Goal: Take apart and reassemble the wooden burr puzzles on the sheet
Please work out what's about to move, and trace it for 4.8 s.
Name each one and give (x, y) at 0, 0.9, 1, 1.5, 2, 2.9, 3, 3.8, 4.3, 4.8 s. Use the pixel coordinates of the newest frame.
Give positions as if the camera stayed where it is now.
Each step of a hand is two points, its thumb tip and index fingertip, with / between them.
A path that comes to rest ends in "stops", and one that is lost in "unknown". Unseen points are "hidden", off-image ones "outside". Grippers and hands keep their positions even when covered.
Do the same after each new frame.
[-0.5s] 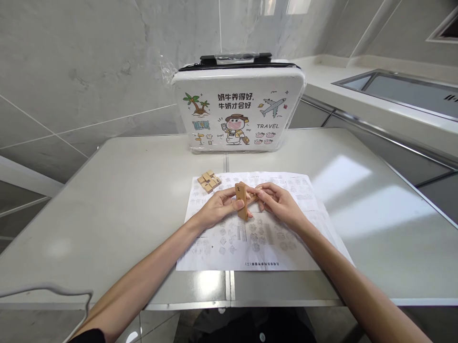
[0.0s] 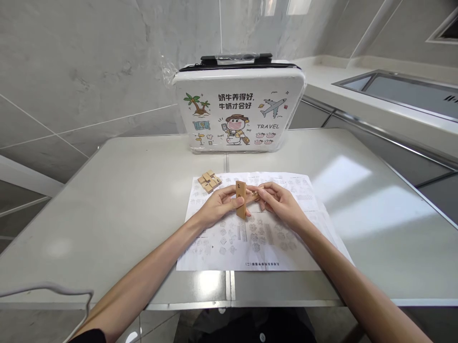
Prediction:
wooden puzzle slat with dark mark: (241, 200) (230, 197) (232, 196) hidden hidden hidden hidden hidden hidden hidden
notched wooden puzzle slat: (252, 197) (256, 190) (259, 186) (261, 179) (257, 183) (253, 187) (252, 189) (245, 203) hidden hidden
plain wooden puzzle slat: hidden (255, 196) (255, 196) (255, 196) (255, 196) (251, 195) (249, 198) (241, 206) hidden hidden
left hand: (246, 201)/(254, 194) (231, 194)/(240, 194) (234, 193)/(241, 192) (246, 195)/(254, 185) (243, 202)/(255, 197) (244, 205)/(252, 198) (247, 206)/(252, 196) (251, 211)/(253, 196) (237, 206)/(243, 196) (230, 197)/(237, 193)
right hand: (258, 189)/(257, 193) (267, 183)/(265, 191) (270, 180)/(268, 189) (272, 177)/(275, 184) (266, 184)/(268, 186) (263, 190)/(261, 189) (260, 192)/(259, 191) (254, 202)/(250, 201) stops

